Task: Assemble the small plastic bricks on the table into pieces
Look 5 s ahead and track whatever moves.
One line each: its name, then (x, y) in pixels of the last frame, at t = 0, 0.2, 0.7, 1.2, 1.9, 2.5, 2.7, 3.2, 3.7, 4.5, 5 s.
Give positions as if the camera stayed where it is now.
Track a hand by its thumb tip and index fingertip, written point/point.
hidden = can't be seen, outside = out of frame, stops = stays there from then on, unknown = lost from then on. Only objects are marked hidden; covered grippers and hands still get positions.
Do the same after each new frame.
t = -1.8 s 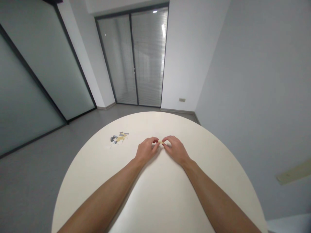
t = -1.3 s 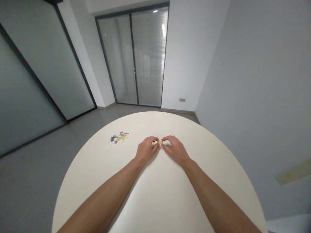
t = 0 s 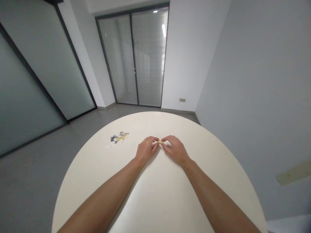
tan plastic brick plate: (160, 141) (161, 140) (170, 136) (175, 138) (177, 137) (180, 135) stops
left hand: (158, 143)/(159, 141) (157, 143)/(158, 141) (157, 147)/(159, 145) (157, 146)/(159, 146) (157, 146)/(159, 146) (157, 147)/(159, 147) (157, 146)/(159, 147) (157, 146)/(159, 147) (156, 146)/(159, 147) (150, 141)/(151, 139) (140, 137)/(134, 133)
right hand: (162, 143)/(162, 142) (164, 142)/(163, 141) (173, 136)/(172, 136) (178, 137)/(177, 136) (178, 139)/(177, 138) (177, 140)/(180, 135) (177, 140)/(180, 135) (177, 140)/(180, 135) (177, 140)/(180, 135) (173, 142)/(173, 138) (173, 142)/(173, 139)

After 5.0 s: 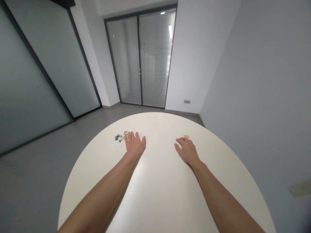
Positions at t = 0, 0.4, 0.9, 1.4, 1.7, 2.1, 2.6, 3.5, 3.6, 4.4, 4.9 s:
small grey plastic brick: (130, 133) (137, 136) (148, 141) (160, 146) (161, 147) (163, 143) stops
left hand: (144, 137)/(137, 133) (148, 139)/(146, 138) (155, 144)/(156, 140) (158, 148)/(163, 145) (159, 148)/(164, 145) (160, 145)/(161, 144) stops
right hand: (176, 144)/(176, 141) (176, 144)/(176, 140) (176, 144)/(174, 142) (165, 150)/(162, 147) (164, 148)/(163, 149) (166, 145)/(164, 144) stops

